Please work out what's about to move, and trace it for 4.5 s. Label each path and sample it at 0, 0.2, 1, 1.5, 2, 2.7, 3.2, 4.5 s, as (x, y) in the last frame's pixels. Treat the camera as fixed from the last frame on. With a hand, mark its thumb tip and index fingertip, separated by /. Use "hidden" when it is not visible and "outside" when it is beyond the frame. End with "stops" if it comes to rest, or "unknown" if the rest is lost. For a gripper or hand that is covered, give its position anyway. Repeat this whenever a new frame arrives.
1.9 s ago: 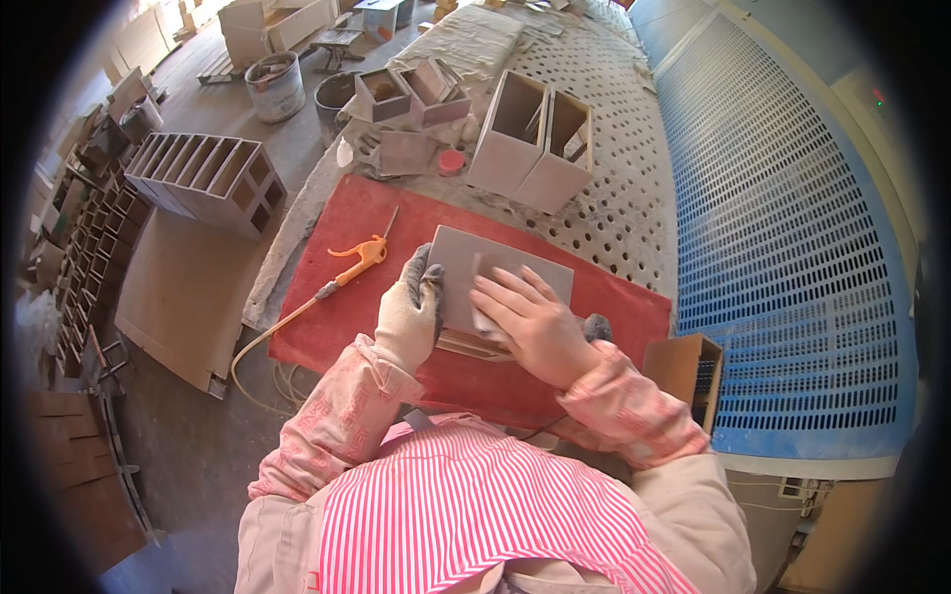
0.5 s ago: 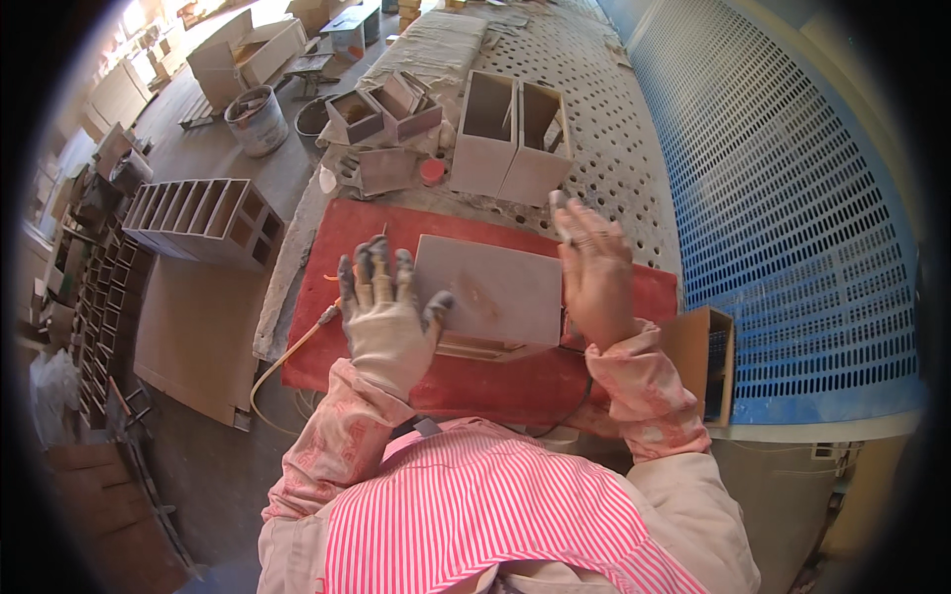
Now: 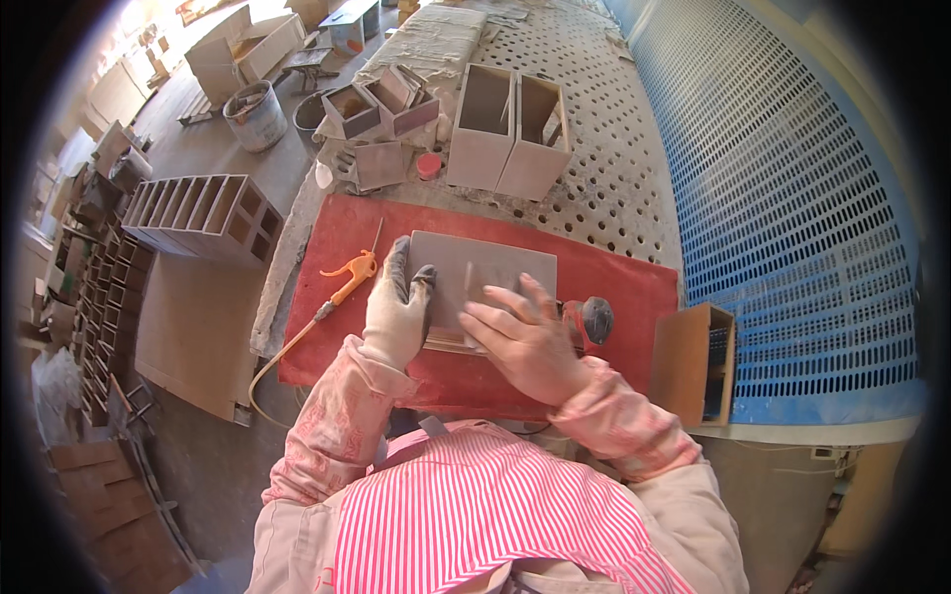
folded sandpaper piece: (487, 290) (494, 297) (556, 214) (633, 252) stops
red and grey palm sander: (585, 322) (585, 322) (578, 320) (575, 319) (663, 314) (485, 267) (474, 323) (469, 261)
left hand: (425, 276)/(405, 240) (425, 279)/(405, 247) (424, 284)/(397, 247) (532, 364)/(520, 293) (445, 337)/(432, 280) (464, 343)/(468, 317) (466, 345)/(469, 326) (462, 343)/(466, 328)
right hand: (496, 336)/(475, 311) (481, 335)/(463, 310) (546, 269)/(547, 237) (573, 329)/(598, 294) (669, 331)/(700, 301) (496, 263)/(497, 210) (505, 350)/(466, 312) (475, 250)/(468, 200)

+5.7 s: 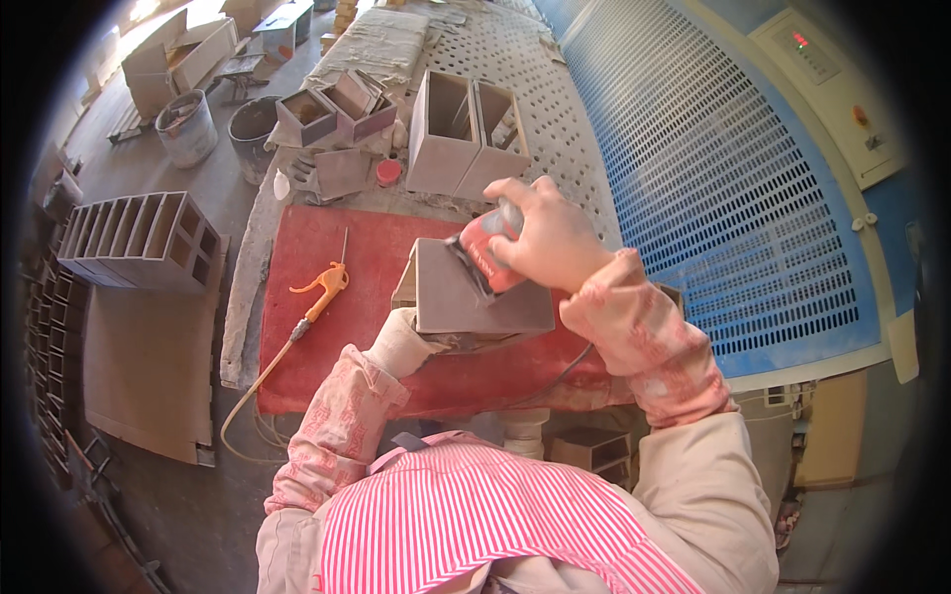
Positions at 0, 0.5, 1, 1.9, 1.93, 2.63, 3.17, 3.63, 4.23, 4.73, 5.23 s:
grey primed wooden box: (473, 296) (472, 293) (468, 328) (470, 298) (471, 297) (471, 297) (471, 297) (469, 294) (464, 328) (461, 303) (461, 303)
red and grey palm sander: (489, 249) (552, 291) (424, 288) (557, 283) (565, 278) (280, 395) (441, 320) (535, 319) (425, 280) (434, 267) (611, 310)
orange air blow gun: (330, 282) (330, 282) (330, 282) (330, 282) (330, 282) (330, 282) (330, 282) (330, 282) (330, 282) (330, 280) (299, 275)
left hand: (454, 342)/(455, 329) (453, 345)/(455, 330) (447, 340)/(451, 324) (427, 336)/(419, 315) (430, 345)/(419, 322) (370, 378)/(382, 382) (529, 381)/(521, 352) (440, 345)/(415, 315) (428, 350)/(434, 331) (337, 311)/(323, 287) (294, 303)/(284, 275)
right hand: (485, 243)/(483, 197) (555, 293)/(547, 246) (429, 276)/(425, 234) (550, 281)/(549, 232) (564, 278)/(569, 230) (474, 333)/(463, 292) (494, 389)/(517, 280) (543, 320)/(537, 253) (437, 275)/(423, 220) (440, 266)/(421, 209) (624, 322)/(629, 270)

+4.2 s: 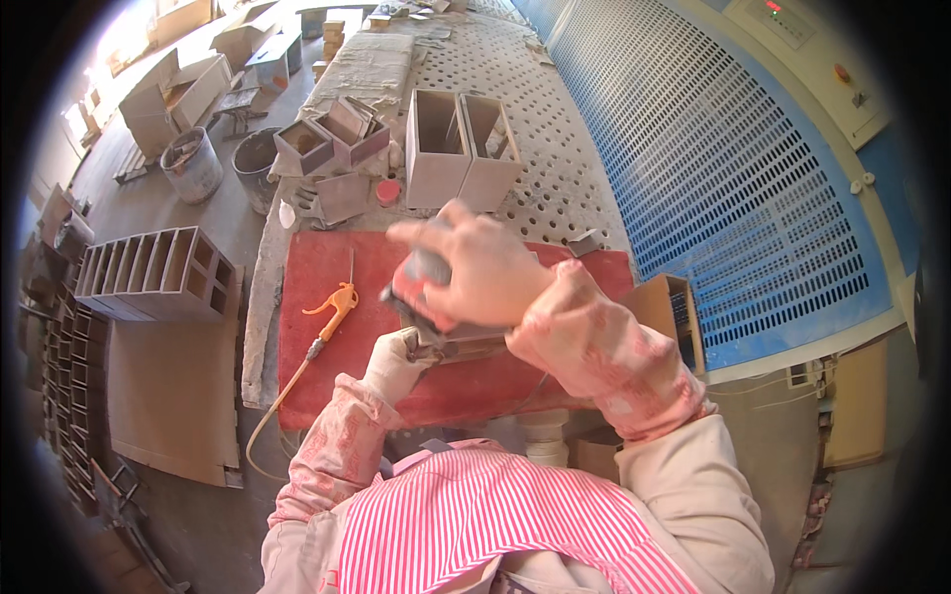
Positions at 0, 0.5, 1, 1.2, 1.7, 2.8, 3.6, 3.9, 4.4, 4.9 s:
grey primed wooden box: (470, 336) (465, 312) (465, 312) (465, 312) (465, 312) (429, 296) (440, 349) (437, 348) (564, 220) (492, 153)
red and grey palm sander: (421, 291) (428, 278) (608, 304) (636, 334) (626, 356) (637, 367) (617, 398) (612, 427) (621, 432) (632, 457)
orange air blow gun: (340, 301) (341, 300) (312, 297) (274, 362) (308, 299) (325, 299) stops
left hand: (437, 359)/(441, 341) (350, 329)/(335, 307) (309, 324)/(297, 299) (278, 378)/(283, 345) (310, 320)/(295, 293) (363, 293)/(356, 263) (387, 341)/(371, 300) (388, 396)/(399, 363) (531, 220)/(529, 215) (477, 148)/(475, 147)
right hand: (431, 285)/(414, 235) (433, 277)/(410, 225) (623, 315)/(621, 262) (649, 343)/(655, 294) (637, 370)/(647, 324) (642, 379)/(659, 346) (623, 411)/(642, 378) (616, 439)/(637, 409) (623, 446)/(640, 421) (629, 469)/(645, 450)

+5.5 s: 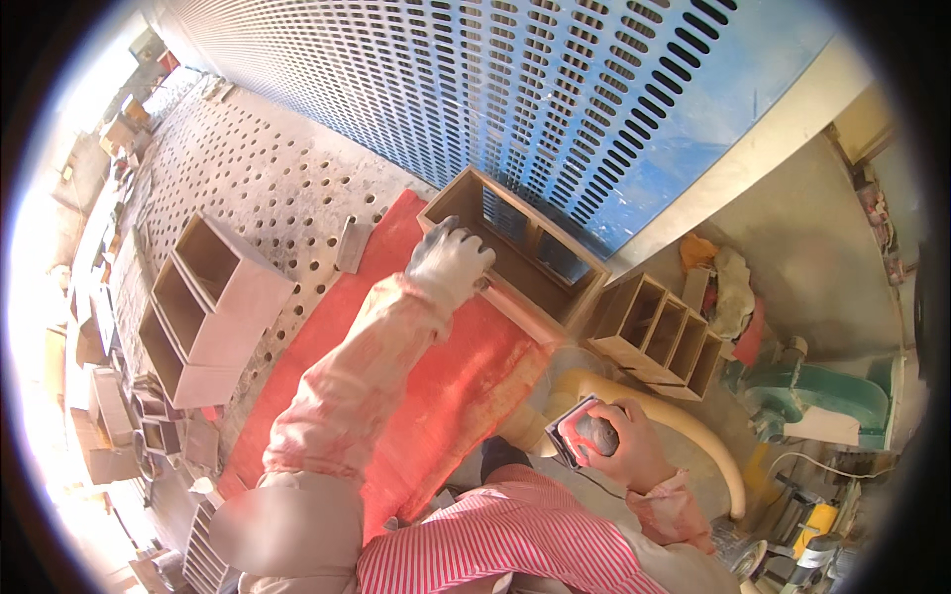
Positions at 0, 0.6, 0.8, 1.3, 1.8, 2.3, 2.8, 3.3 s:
red and grey palm sander: (584, 434) (439, 486) (347, 489) (297, 468) (270, 522) (266, 566) (300, 563) (317, 548)
brown wooden box: (513, 252) (297, 506) (301, 502) (307, 505) (303, 517) (321, 515) (305, 517) (302, 518)
left hand: (478, 287)/(491, 251) (339, 518)/(329, 516) (347, 531)/(336, 527) (348, 534)/(330, 528) (339, 545)/(313, 538) (346, 539)/(311, 528) (344, 540)/(289, 539) (342, 542)/(287, 536)
right hand: (588, 452)/(594, 415) (466, 489)/(431, 456) (362, 487)/(310, 453) (295, 462)/(252, 439) (273, 523)/(238, 513) (262, 568)/(238, 558) (307, 564)/(261, 546) (331, 547)/(282, 526)

